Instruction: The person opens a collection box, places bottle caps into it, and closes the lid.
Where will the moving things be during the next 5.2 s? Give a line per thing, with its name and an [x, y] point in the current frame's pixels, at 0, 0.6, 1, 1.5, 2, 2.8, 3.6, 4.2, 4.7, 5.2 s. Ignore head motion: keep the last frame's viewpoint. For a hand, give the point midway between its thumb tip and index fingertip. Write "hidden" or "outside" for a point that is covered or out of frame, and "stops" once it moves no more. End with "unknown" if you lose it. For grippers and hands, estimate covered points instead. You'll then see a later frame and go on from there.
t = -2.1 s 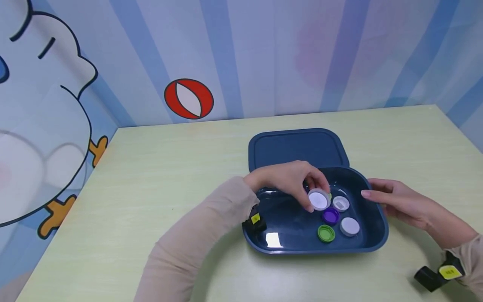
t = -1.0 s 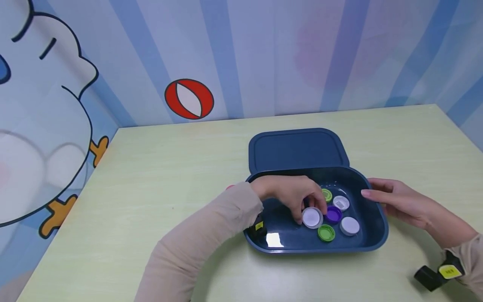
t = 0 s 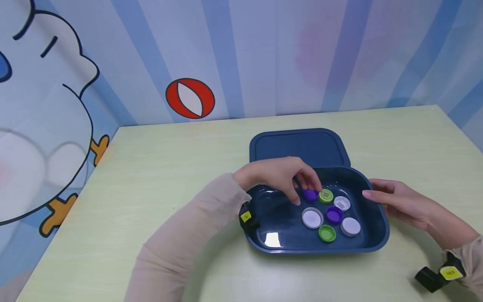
pink bottle cap: hidden [234, 193] [234, 193] [234, 193] [234, 193] [234, 193] [237, 191] [233, 186] [231, 184] [231, 182]

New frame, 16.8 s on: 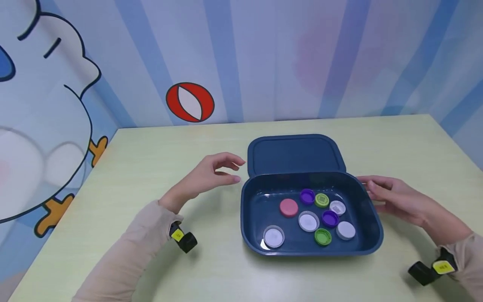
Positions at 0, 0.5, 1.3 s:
left hand: [242, 169] [238, 159] [251, 163]
right hand: [349, 179] [351, 161] [337, 154]

